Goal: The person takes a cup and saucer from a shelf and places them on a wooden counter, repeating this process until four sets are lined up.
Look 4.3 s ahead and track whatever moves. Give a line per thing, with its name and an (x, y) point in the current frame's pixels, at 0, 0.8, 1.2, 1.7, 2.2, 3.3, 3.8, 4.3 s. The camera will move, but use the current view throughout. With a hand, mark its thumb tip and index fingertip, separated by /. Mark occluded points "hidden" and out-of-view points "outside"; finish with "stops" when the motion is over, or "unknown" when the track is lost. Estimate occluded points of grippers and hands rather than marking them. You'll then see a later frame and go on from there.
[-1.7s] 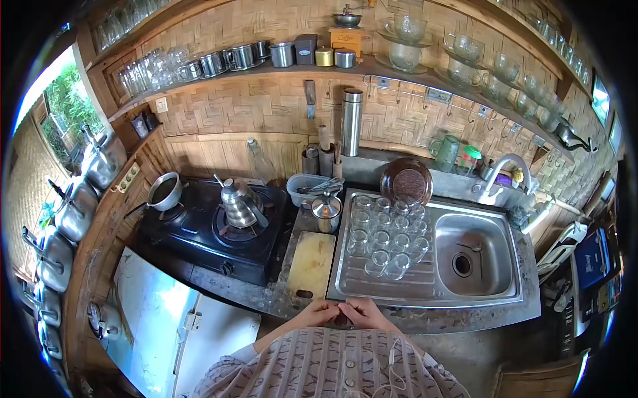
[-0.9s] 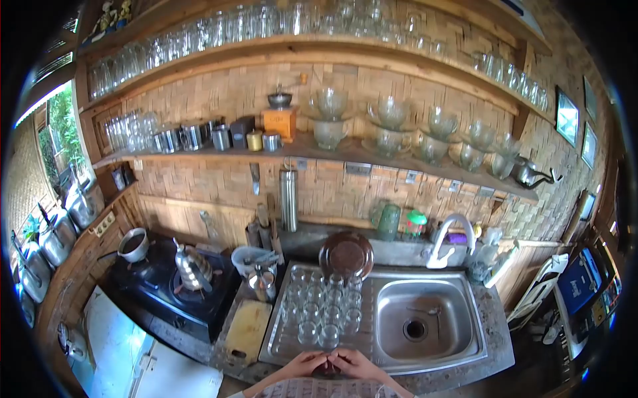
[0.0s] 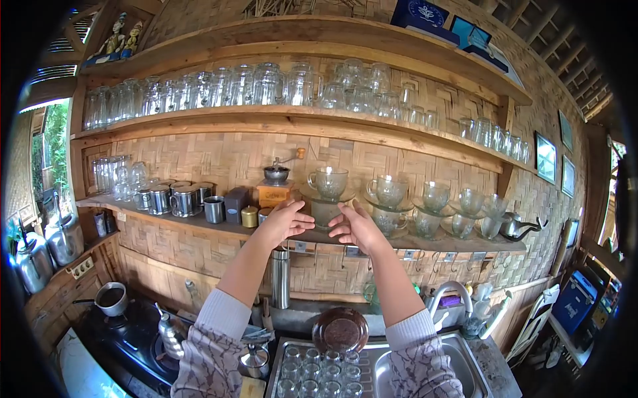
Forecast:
glass cup and saucer: (329, 186) (329, 186) (330, 176) (335, 236) (328, 350) outside outside hidden
left hand: (303, 201)/(302, 205) (306, 189)/(310, 196) (303, 183)/(306, 189) (298, 248)/(305, 249) (291, 365)/(291, 344) outside outside unknown
right hand: (342, 206)/(349, 205) (350, 196)/(343, 197) (357, 189)/(348, 192) (371, 254)/(360, 246) (362, 366)/(360, 344) outside outside unknown

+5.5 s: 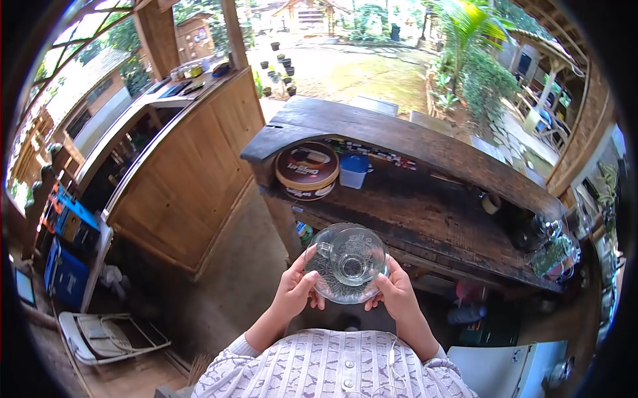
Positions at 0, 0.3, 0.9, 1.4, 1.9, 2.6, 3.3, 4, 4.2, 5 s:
glass cup and saucer: (349, 262) (383, 227) (404, 166) (370, 132) (346, 111) stops
left hand: (316, 274)/(315, 247) (354, 236)/(352, 214) (383, 174)/(377, 159) (348, 134)/(347, 128) (329, 111)/(327, 111) (327, 116)/(324, 115) (326, 119)/(318, 119) (352, 167)/(355, 174) (351, 161)/(354, 169) (392, 160)/(390, 174)
right hand: (377, 273)/(373, 254) (407, 238)/(403, 224) (429, 169)/(419, 162) (392, 129)/(387, 129) (364, 111)/(360, 111) (362, 112)/(360, 115) (368, 112)/(368, 110) (389, 154)/(384, 157) (393, 155)/(388, 162) (430, 185)/(417, 192)

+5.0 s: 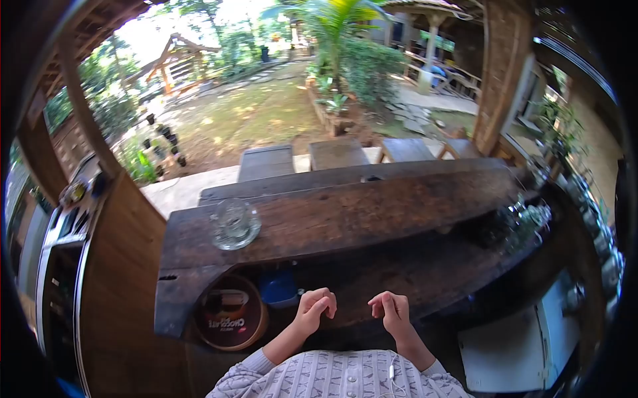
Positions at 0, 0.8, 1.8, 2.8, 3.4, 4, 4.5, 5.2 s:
left hand: (327, 298)/(331, 310) (481, 370)/(475, 376) unknown
right hand: (386, 294)/(372, 305) (499, 390)/(481, 392) unknown

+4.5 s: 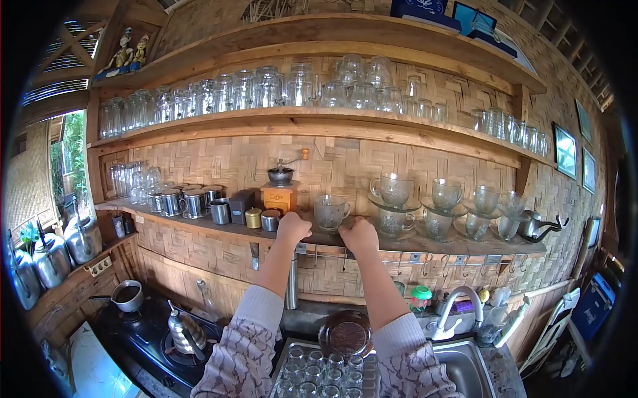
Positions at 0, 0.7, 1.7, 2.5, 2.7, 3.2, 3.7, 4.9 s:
glass cup and saucer: (329, 215) (325, 214) (329, 371) outside outside outside hidden hidden
left hand: (308, 226)/(302, 231) (304, 223)/(300, 231) (298, 382)/(292, 371) outside outside outside unknown
right hand: (342, 227)/(355, 226) (344, 224)/(355, 215) (361, 377)/(359, 367) outside outside outside unknown

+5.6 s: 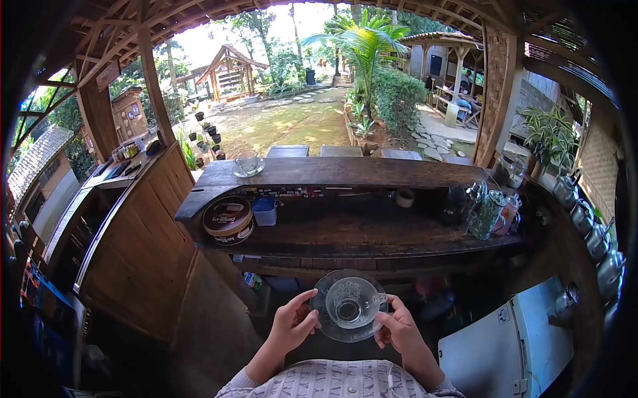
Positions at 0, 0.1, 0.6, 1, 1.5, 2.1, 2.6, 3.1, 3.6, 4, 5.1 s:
glass cup and saucer: (349, 303) (344, 299) (332, 265) (351, 212) (312, 182) (274, 157) (280, 165) (280, 166) (280, 164) stops
left hand: (317, 313)/(316, 293) (312, 309)/(311, 288) (304, 276)/(304, 258) (328, 226)/(327, 212) (293, 194)/(292, 185) (260, 167)/(260, 161) (267, 174)/(267, 173) (267, 176)/(266, 174) (270, 177)/(264, 174) (275, 179)/(270, 180) (286, 170)/(294, 169)
right hand: (380, 314)/(378, 301) (374, 308)/(372, 296) (361, 277)/(359, 269) (374, 225)/(372, 220) (334, 193)/(332, 190) (293, 162)/(292, 163) (296, 165)/(296, 168) (296, 166)/(297, 169) (295, 170)/(300, 166) (299, 165)/(303, 162) (296, 160)/(293, 155)

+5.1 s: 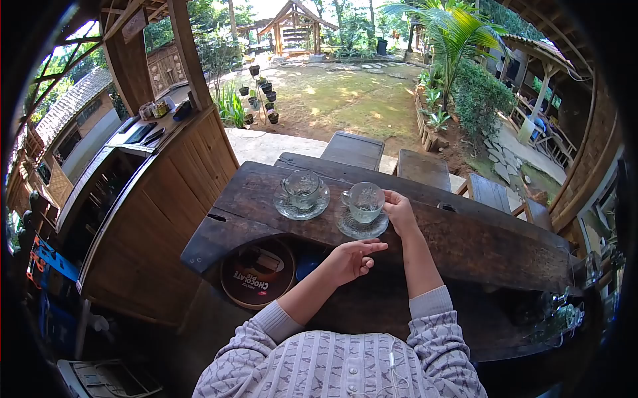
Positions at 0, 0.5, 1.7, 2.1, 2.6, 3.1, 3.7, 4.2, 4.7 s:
left hand: (369, 246)/(381, 241) (363, 239)/(376, 236) (357, 240)/(371, 236) (360, 243)/(371, 239) (363, 243)/(373, 239) (366, 249)/(375, 240) (343, 308)/(347, 301) (343, 310)/(353, 291) (410, 349)/(422, 343)
right hand: (381, 203)/(378, 192) (379, 202)/(372, 193) (381, 208)/(379, 201) (381, 212)/(380, 202) (382, 213)/(381, 203) (392, 221)/(390, 212) (373, 320)/(373, 308) (382, 312)/(377, 302) (426, 366)/(437, 351)

